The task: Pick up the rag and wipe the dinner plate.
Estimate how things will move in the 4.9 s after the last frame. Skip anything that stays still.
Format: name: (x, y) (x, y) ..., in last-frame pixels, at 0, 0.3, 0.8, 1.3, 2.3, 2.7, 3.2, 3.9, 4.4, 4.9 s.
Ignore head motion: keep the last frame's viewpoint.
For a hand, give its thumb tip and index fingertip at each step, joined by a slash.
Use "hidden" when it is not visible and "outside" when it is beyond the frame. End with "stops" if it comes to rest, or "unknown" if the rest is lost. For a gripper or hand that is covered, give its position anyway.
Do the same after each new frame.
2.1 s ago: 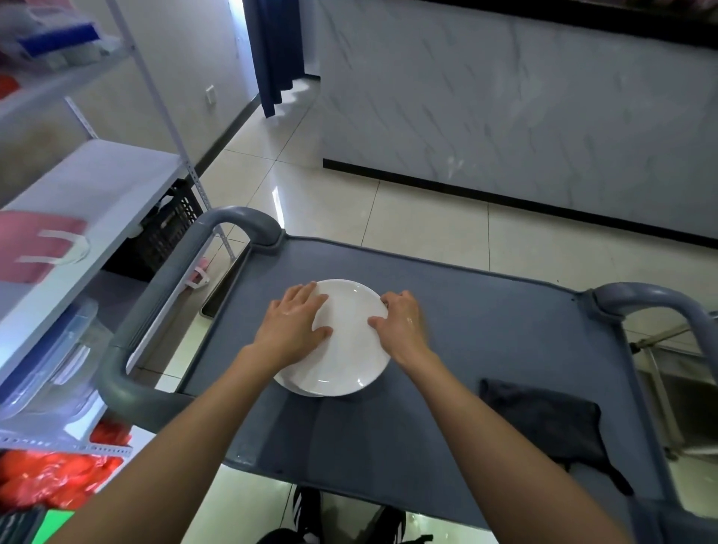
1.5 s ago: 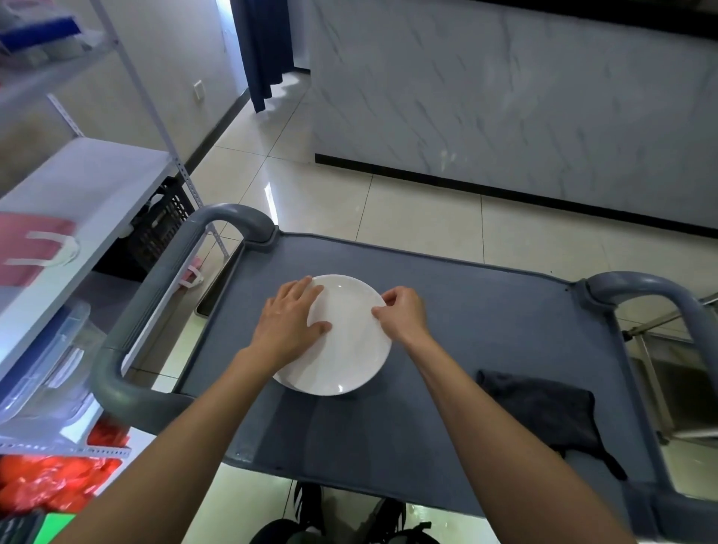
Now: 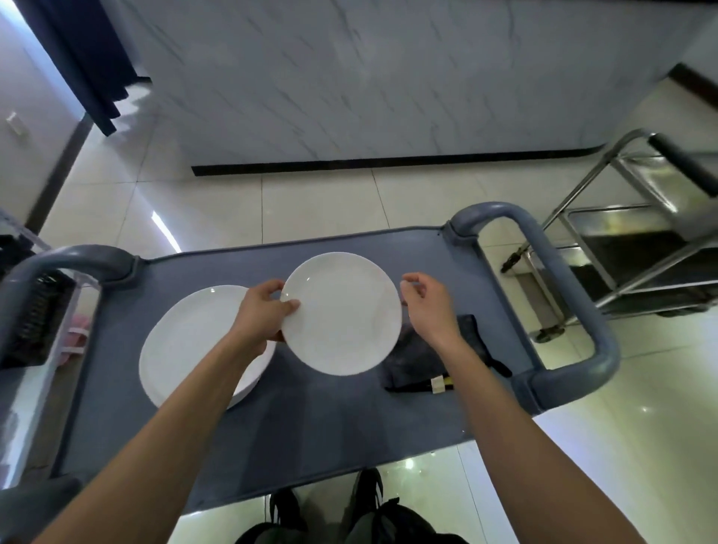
white dinner plate: (341, 313) (345, 311) (345, 313) (342, 306) (341, 288) (352, 311) (318, 268) (313, 257) (338, 303) (311, 283)
dark gray rag: (430, 358) (430, 358) (436, 352) (429, 364) (356, 310) (339, 253) (359, 280) (359, 268) (323, 241) (345, 287)
left hand: (295, 300)/(297, 289) (300, 302)/(300, 289) (302, 306)/(300, 294) (298, 301)/(298, 290) (295, 291)/(304, 279) (303, 298)/(309, 284) (272, 282)/(273, 263) (264, 274)/(271, 260) (287, 287)/(296, 273) (260, 281)/(266, 267)
right hand: (404, 283)/(403, 278) (410, 345)/(422, 318) (393, 381)/(407, 335) (410, 377)/(410, 352) (349, 329)/(344, 297) (328, 275)/(322, 243) (351, 305)/(356, 276) (354, 294)/(353, 262) (320, 261)/(308, 231) (349, 318)/(337, 293)

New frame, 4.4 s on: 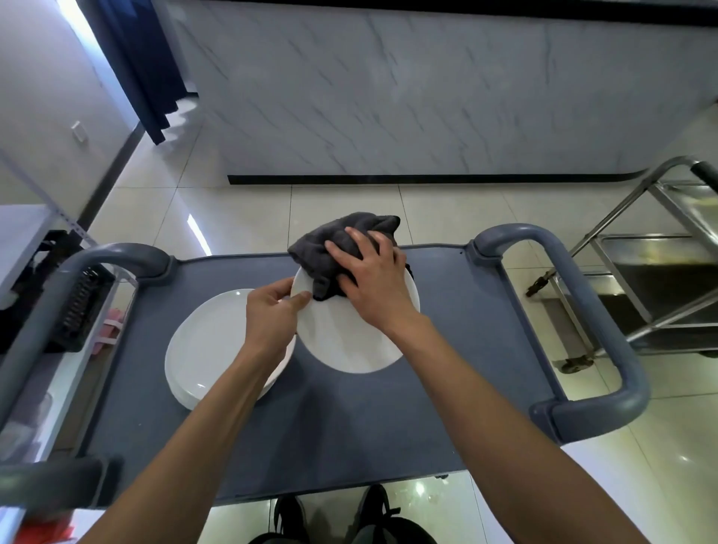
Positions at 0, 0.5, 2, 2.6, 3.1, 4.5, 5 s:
white dinner plate: (356, 313) (331, 292) (338, 297) (323, 279) (326, 272) (332, 288) (348, 268)
dark gray rag: (346, 252) (364, 298) (339, 268) (360, 272) (347, 282) (365, 268) (377, 252)
left hand: (308, 294)/(317, 281) (283, 287)/(289, 273) (288, 301)/(301, 282) (276, 291)/(276, 271) (283, 283)/(288, 269) (283, 281)/(285, 263) (268, 261)/(292, 272)
right hand: (341, 271)/(332, 242) (365, 329)/(355, 304) (325, 305)/(311, 275) (357, 300)/(352, 268) (328, 309)/(327, 274) (371, 278)/(386, 256) (393, 263)/(401, 244)

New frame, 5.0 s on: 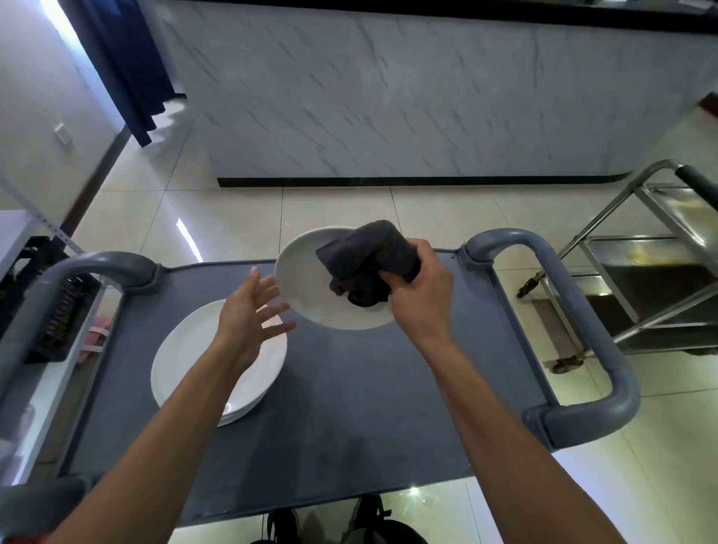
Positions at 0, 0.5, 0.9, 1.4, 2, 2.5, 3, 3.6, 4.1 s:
white dinner plate: (339, 278) (327, 294) (329, 300) (314, 282) (328, 285) (339, 291) (338, 295) (322, 263) (344, 275)
dark gray rag: (368, 261) (358, 297) (367, 317) (360, 315) (341, 302) (353, 293) (331, 255) (360, 283) (345, 253)
left hand: (257, 271)/(282, 281) (300, 303)/(314, 306) (285, 300)/(294, 298) (272, 286)/(278, 276) (295, 289)/(294, 270) (309, 289)/(311, 268) (314, 290)/(315, 267) (290, 277)/(285, 260) (311, 278)/(310, 258)
right hand: (385, 272)/(392, 253) (394, 300)/(380, 274) (405, 331)/(371, 294) (388, 317)/(370, 282) (337, 315)/(345, 274) (355, 295)/(355, 263) (322, 255)/(324, 223) (366, 278)/(379, 253) (332, 246)/(334, 215)

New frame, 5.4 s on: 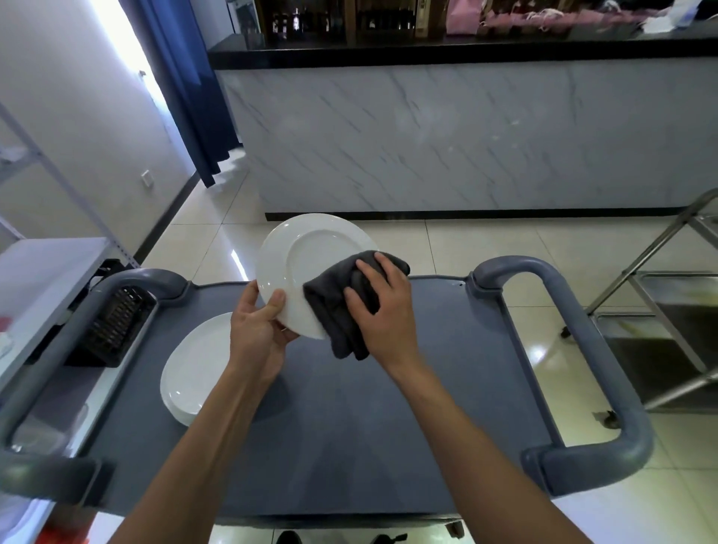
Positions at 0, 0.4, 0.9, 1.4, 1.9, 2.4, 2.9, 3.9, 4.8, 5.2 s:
white dinner plate: (320, 276) (342, 308) (319, 291) (335, 298) (335, 314) (372, 309) (394, 336) (383, 348) stops
dark gray rag: (350, 299) (336, 274) (333, 314) (360, 283) (350, 303) (414, 330) (460, 362) (441, 377) (392, 351) (321, 338)
left hand: (283, 293)/(278, 272) (306, 304)/(306, 282) (279, 305)/(282, 289) (297, 308)/(297, 284) (308, 316)/(308, 297) (347, 320)/(353, 309) (368, 365)/(390, 346) (362, 396)/(380, 387) (337, 375)/(345, 354) (256, 354)/(260, 333)
right hand: (350, 289)/(359, 264) (321, 258)/(326, 235) (327, 321)/(332, 286) (363, 269)/(377, 241) (359, 292)/(359, 264) (425, 322)/(427, 296) (471, 356)/(476, 329) (451, 373)/(454, 347) (400, 347)/(399, 323) (327, 332)/(323, 307)

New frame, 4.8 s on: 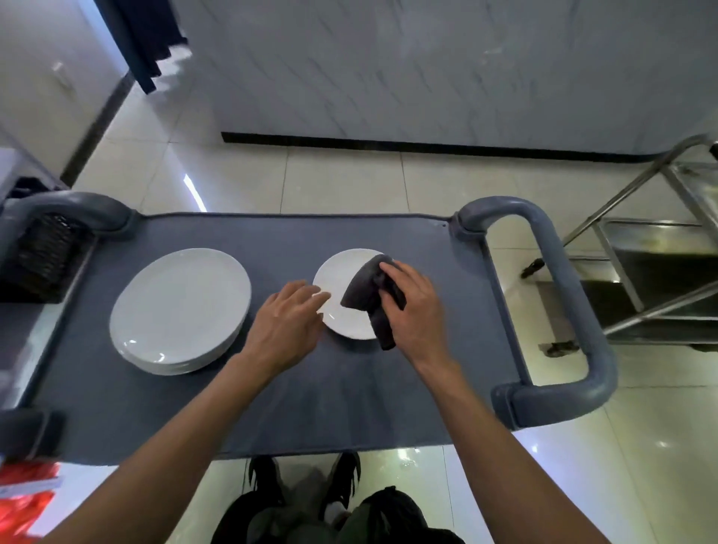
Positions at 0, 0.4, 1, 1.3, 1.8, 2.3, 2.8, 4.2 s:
white dinner plate: (181, 306) (181, 306) (191, 308) (193, 308) (194, 309) (187, 312) (175, 313) (290, 246)
dark gray rag: (375, 296) (297, 282) (217, 279) (214, 281) (212, 282) (204, 283) (167, 299) (322, 259)
left hand: (314, 321)/(323, 299) (222, 299)/(225, 275) (155, 294)/(130, 282) (159, 294)/(133, 285) (159, 293)/(132, 285) (137, 301)/(124, 307) (114, 301)/(120, 295) (235, 250)/(243, 233)
right hand: (384, 292)/(383, 267) (304, 275)/(299, 248) (229, 273)/(216, 245) (226, 273)/(214, 246) (222, 276)/(211, 248) (214, 277)/(204, 249) (180, 290)/(173, 258) (317, 273)/(318, 238)

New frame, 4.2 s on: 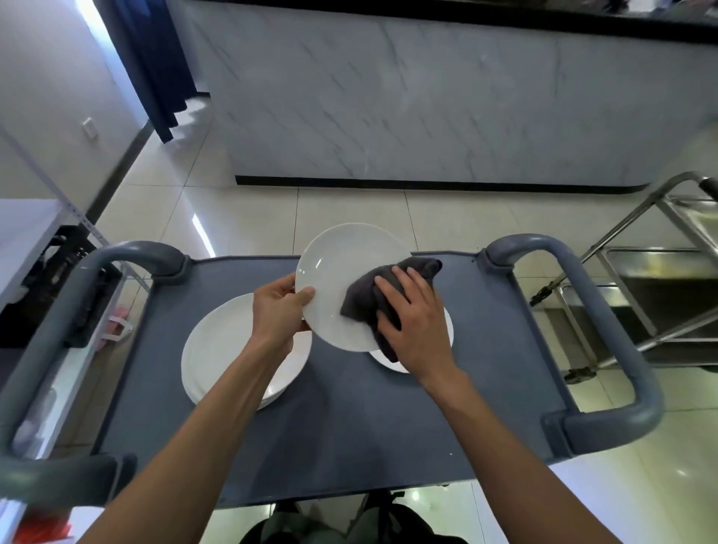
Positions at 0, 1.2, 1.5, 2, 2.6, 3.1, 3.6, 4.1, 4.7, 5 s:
white dinner plate: (356, 287) (362, 268) (381, 285) (349, 247) (352, 247) (352, 274) (361, 282) (352, 265) (349, 279) (336, 262)
dark gray rag: (387, 298) (383, 283) (365, 241) (364, 280) (373, 285) (381, 234) (356, 252) (356, 294) (370, 247) (370, 282)
left hand: (309, 293)/(315, 277) (315, 280)/(322, 264) (332, 285)/(341, 271) (304, 271)/(311, 255) (305, 274)/(309, 258) (302, 281)/(309, 263) (310, 283)/(318, 271) (304, 277)/(314, 267) (301, 287)/(307, 270) (292, 282)/(295, 264)
right hand: (383, 311)/(381, 279) (377, 286)/(372, 258) (354, 243)/(348, 217) (361, 285)/(360, 254) (364, 295)/(396, 260) (380, 238)/(391, 202) (341, 265)/(339, 235) (341, 306)/(339, 277) (365, 242)/(371, 213) (369, 281)/(382, 248)

